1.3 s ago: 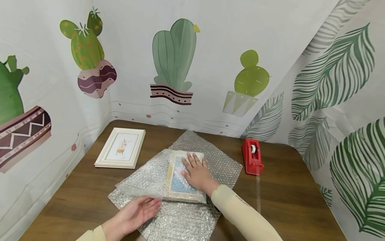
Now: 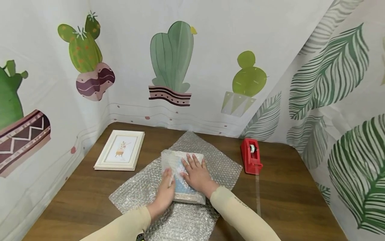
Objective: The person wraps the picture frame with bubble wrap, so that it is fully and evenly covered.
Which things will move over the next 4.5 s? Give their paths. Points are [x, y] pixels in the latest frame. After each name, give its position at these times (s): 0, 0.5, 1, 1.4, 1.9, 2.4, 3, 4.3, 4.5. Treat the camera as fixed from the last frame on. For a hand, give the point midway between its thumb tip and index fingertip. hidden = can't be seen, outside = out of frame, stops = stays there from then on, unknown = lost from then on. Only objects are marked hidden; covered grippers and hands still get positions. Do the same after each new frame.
left hand: [173, 174] [182, 187] [181, 192] [187, 191] [182, 193] [182, 192] [185, 199] [176, 165] [178, 177]

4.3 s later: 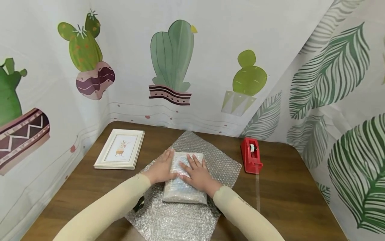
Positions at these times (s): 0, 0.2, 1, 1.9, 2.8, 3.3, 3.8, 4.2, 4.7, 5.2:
left hand: [176, 165] [178, 177] [184, 183] [188, 188] [190, 191] stops
right hand: [180, 169] [181, 170] [181, 169] [191, 177] [260, 170] [255, 172] [255, 172] [253, 172] [252, 174] [255, 171]

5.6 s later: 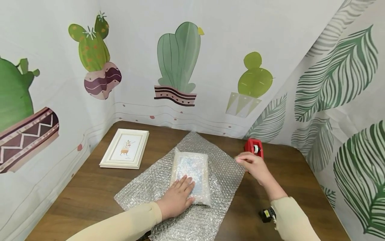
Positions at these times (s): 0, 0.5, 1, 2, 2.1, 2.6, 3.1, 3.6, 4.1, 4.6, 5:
strip of clear tape: [242, 177] [196, 172] [184, 175] [182, 175] [183, 174] [190, 170] [191, 170] [195, 168] stops
right hand: [236, 161] [194, 162] [182, 172] [184, 173] [187, 173] [200, 169] [201, 169] [206, 166] [208, 163] stops

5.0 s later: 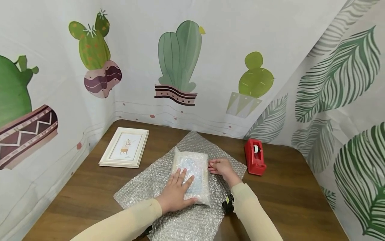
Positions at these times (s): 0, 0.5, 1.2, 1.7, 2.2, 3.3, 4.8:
picture frame with blue print: [190, 178] [190, 178] [189, 177] [190, 178] [190, 178] [190, 177] [221, 169]
bubble wrap sheet: [190, 177] [190, 177] [189, 176] [190, 177] [190, 177] [190, 177] [221, 169]
left hand: [196, 189] [196, 187] [194, 187] [196, 189] [196, 189] [173, 186] [204, 176]
right hand: [210, 164] [209, 163] [208, 162] [207, 163] [204, 178] [205, 181] [238, 176]

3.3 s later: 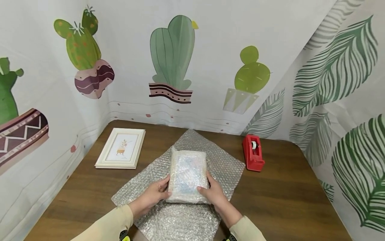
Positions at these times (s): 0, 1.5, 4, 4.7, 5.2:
picture frame with blue print: [188, 176] [219, 167] [289, 182] [288, 184] [289, 185]
bubble wrap sheet: [188, 176] [219, 167] [289, 182] [288, 184] [289, 185]
left hand: [171, 186] [202, 175] [276, 193] unknown
right hand: [203, 179] [236, 173] unknown

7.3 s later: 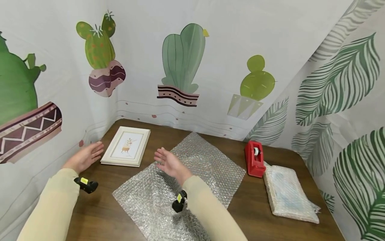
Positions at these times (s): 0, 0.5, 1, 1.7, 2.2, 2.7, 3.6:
white picture frame with deer print: [126, 146] [126, 146] [128, 145] [165, 159] [185, 171] [188, 175] [187, 179]
left hand: [100, 142] [104, 150] unknown
right hand: [160, 150] [147, 156] [143, 156] [184, 174] [204, 188] [207, 193] [206, 197]

